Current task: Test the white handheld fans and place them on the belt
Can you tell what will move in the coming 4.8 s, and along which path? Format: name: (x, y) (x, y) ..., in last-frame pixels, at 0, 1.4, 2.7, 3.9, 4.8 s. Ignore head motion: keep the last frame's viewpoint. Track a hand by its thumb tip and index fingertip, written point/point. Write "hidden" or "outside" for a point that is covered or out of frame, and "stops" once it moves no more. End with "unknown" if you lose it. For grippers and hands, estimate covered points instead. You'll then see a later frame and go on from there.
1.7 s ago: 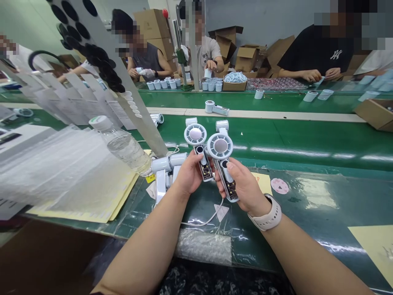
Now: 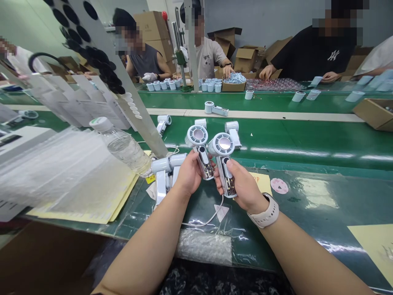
white handheld fan: (200, 150) (196, 149) (207, 155) (204, 161) (212, 159)
white handheld fan: (223, 162) (214, 161) (239, 152) (239, 163) (245, 160)
left hand: (201, 152)/(202, 152) (198, 150)/(201, 152) (204, 154)/(205, 152) (199, 151)/(215, 158) (205, 166)/(213, 148)
right hand: (226, 158)/(218, 167) (209, 186)/(209, 164) (246, 146)/(230, 153) (242, 151)/(234, 163) (251, 152)/(241, 139)

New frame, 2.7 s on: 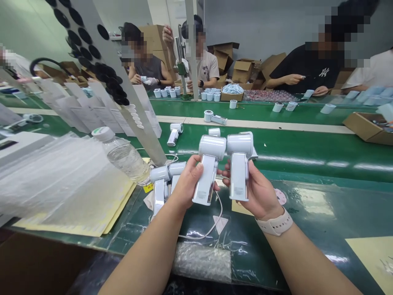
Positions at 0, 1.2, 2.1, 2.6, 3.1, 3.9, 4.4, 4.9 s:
white handheld fan: (208, 166) (205, 172) (213, 171) (220, 171) (187, 190) (225, 208) (231, 204) (228, 218)
white handheld fan: (239, 163) (240, 174) (245, 171) (256, 172) (260, 189) (268, 225) (283, 216) (277, 230)
left hand: (205, 166)/(206, 163) (201, 163)/(215, 169) (206, 178)/(214, 159) (222, 189)/(218, 167) (213, 203)/(219, 191) (233, 203)/(237, 195) (240, 213)/(237, 194) (235, 202)/(242, 204)
right hand: (246, 158)/(230, 164) (242, 163)/(234, 174) (251, 163)/(241, 151) (237, 187)/(241, 160) unknown

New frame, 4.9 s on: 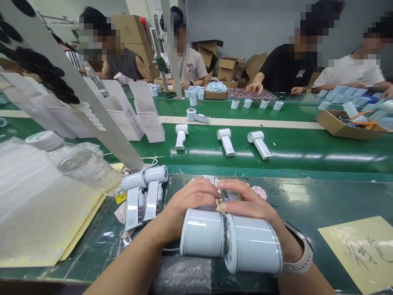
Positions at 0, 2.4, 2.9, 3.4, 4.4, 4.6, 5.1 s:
white handheld fan: (203, 229) (198, 179) (198, 182) (192, 181) (207, 178) (213, 181) (187, 210)
white handheld fan: (260, 144) (260, 144) (245, 146) (214, 151) (195, 183) stops
white handheld fan: (226, 142) (226, 142) (227, 147) (185, 163) (161, 245) stops
left hand: (212, 210)/(220, 211) (189, 167)/(207, 173) (204, 187)/(203, 182) (193, 188)/(202, 179) (205, 185)/(211, 178) (206, 199)/(205, 178) (59, 275)/(74, 254)
right hand: (233, 213)/(217, 208) (294, 160)/(292, 159) (243, 153)/(254, 152) (227, 165)/(232, 165) (203, 199)/(203, 179) (199, 208)/(202, 188) (187, 242)/(188, 212)

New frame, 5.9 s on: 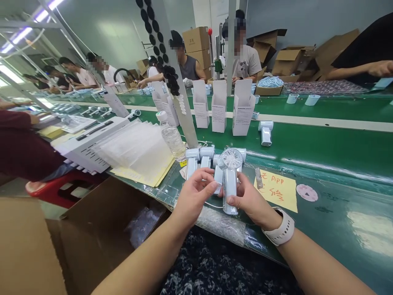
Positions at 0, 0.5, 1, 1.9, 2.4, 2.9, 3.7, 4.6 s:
white handheld fan: (230, 178) (224, 179) (229, 178) (232, 170) (218, 176) (218, 177) (216, 186) (160, 184)
clear plastic bag: hidden hidden (136, 157) (190, 166) (186, 169) (193, 153) (208, 174) (165, 191)
left hand: (219, 185)/(213, 190) (218, 185)/(210, 191) (137, 168)/(136, 166) (220, 178)/(224, 179) (203, 164)/(204, 146) (207, 177)/(226, 161) (210, 155)/(210, 135) (161, 156)/(153, 142)
right hand: (225, 197)/(224, 175) (225, 184)/(221, 178) (225, 187)/(223, 182) (229, 185)/(231, 175) (223, 189)/(220, 184) (225, 191)/(224, 182) (249, 228)/(218, 207) (223, 227)/(209, 211)

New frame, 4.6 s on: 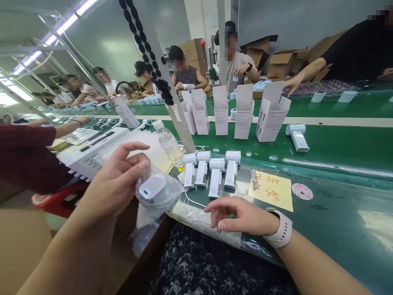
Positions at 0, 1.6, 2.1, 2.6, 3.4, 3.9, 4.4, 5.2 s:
white handheld fan: (298, 137) (298, 137) (319, 129) (328, 110) (203, 175) (205, 179) (202, 178) (223, 138)
white handheld fan: (189, 170) (188, 167) (184, 163) (181, 173) (188, 181) (190, 184) (191, 184) (213, 149)
left hand: (154, 163)/(147, 150) (193, 172)/(187, 164) (184, 169)/(176, 159) (190, 180)/(191, 172) (181, 174)/(196, 181) (182, 173)/(198, 182) (181, 174)/(197, 182) (205, 137)/(220, 146)

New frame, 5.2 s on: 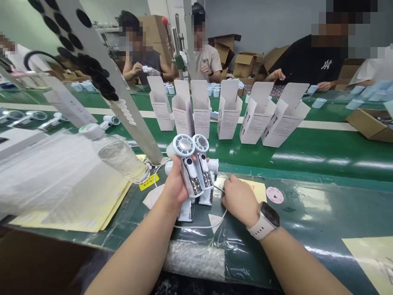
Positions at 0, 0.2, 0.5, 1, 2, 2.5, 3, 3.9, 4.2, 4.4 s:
white handheld fan: (203, 159) (202, 160) (203, 163) (196, 163) (188, 165) (192, 163) (233, 171) (229, 175) stops
white handheld fan: (187, 163) (187, 163) (190, 164) (183, 166) (175, 169) (179, 167) (199, 161) (204, 166) (200, 165) (200, 165)
white charging cable: (214, 226) (215, 227) (214, 233) (215, 247) (205, 246) (212, 249) (213, 231) stops
left hand: (177, 151)/(196, 161) (171, 151)/(195, 162) (175, 153)/(197, 163) (167, 158)/(192, 167) (157, 161)/(187, 171) (162, 156)/(192, 161) (199, 165)/(208, 163) (212, 182)/(211, 164) stops
right hand: (228, 194)/(224, 194) (221, 188)/(221, 189) (224, 189)/(221, 191) (209, 202)/(213, 208) (204, 193)/(209, 210) (214, 190)/(220, 207) (228, 184)/(230, 167) (226, 185)/(224, 174) stops

